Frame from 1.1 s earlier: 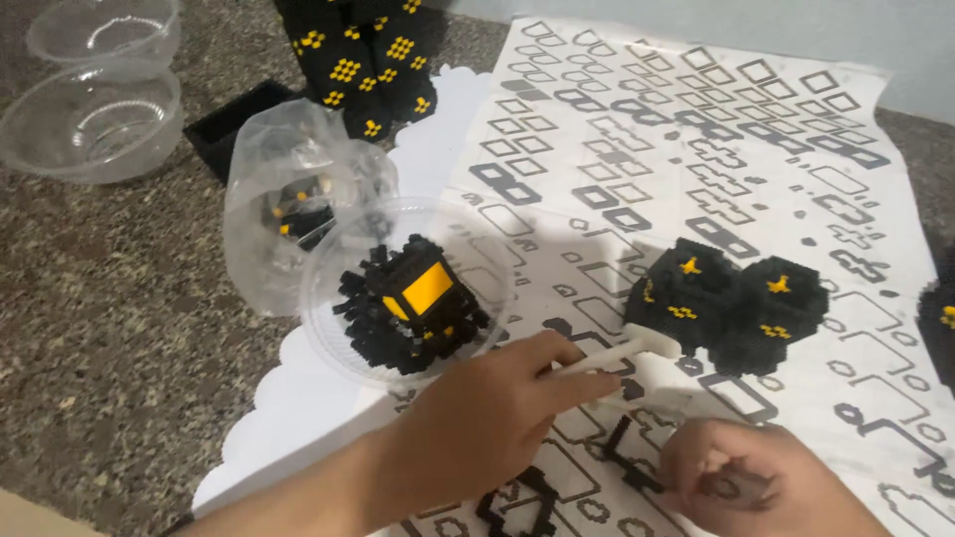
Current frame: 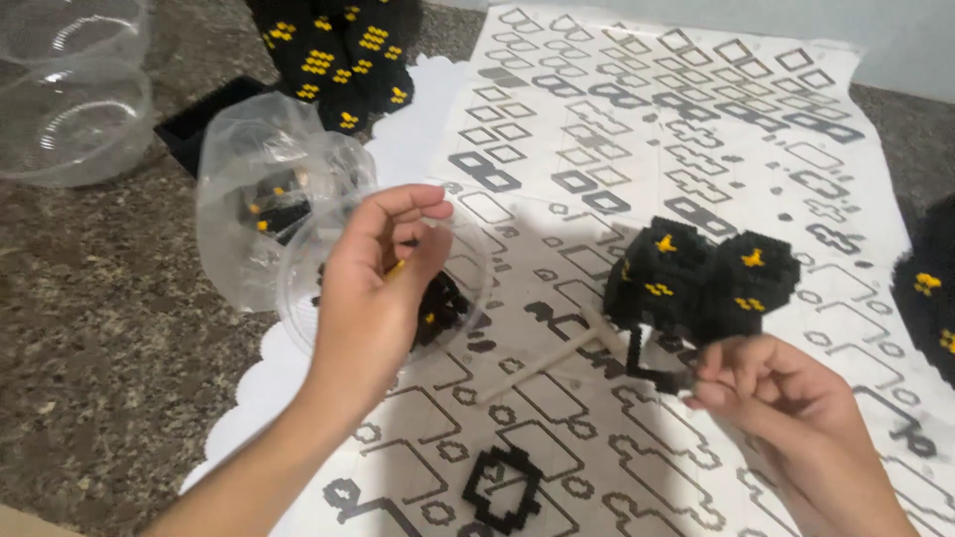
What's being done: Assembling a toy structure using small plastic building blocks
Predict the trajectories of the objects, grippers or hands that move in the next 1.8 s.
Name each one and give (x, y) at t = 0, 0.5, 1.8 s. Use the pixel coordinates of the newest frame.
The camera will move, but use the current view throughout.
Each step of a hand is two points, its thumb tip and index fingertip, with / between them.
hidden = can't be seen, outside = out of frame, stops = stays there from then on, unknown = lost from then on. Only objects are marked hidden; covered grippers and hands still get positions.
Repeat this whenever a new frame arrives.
left hand: (439, 229)/(440, 201) (477, 257)/(474, 202) (523, 308)/(531, 292)
right hand: (702, 399)/(748, 406) (711, 392)/(701, 360) (688, 398)/(693, 372)

